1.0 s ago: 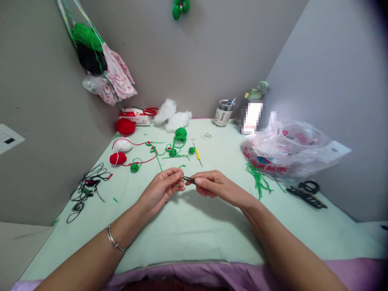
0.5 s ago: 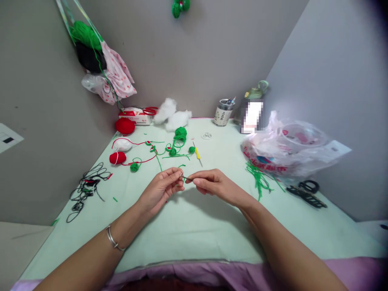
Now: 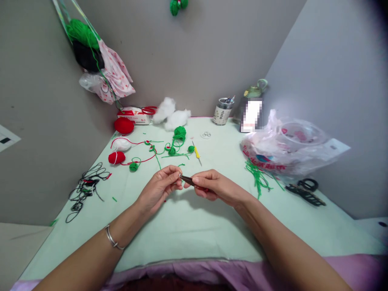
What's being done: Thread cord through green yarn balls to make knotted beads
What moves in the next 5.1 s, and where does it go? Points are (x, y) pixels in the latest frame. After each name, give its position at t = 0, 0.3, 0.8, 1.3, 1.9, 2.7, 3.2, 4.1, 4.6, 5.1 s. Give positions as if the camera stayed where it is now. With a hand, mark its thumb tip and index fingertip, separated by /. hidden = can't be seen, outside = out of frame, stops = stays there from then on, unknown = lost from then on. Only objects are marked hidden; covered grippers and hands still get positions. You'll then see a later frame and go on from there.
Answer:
small dark thread snips: (190, 181) (190, 182) (194, 179) (193, 178) (191, 181) (190, 185) (194, 176) (199, 173) (198, 174) (190, 176)
small knotted green yarn piece: (181, 177) (180, 177) (181, 177) (181, 176) (180, 177) (180, 180) (182, 174) (188, 180) (186, 179) (181, 176)
left hand: (182, 173)/(181, 175) (183, 173)/(181, 176) (182, 172)/(180, 174) (182, 171)/(179, 173) (182, 171)/(180, 174) (184, 174)/(182, 178) (183, 170)/(180, 172) (188, 176)/(187, 179) (186, 177)/(186, 174) (179, 170)/(177, 169)
right hand: (192, 178)/(198, 193) (192, 179)/(185, 191) (195, 171)/(186, 187) (195, 173)/(188, 190) (191, 177)/(185, 190) (193, 179)/(186, 195) (193, 176)/(188, 189) (193, 177)/(191, 180) (191, 178)/(188, 172) (192, 177)/(189, 185)

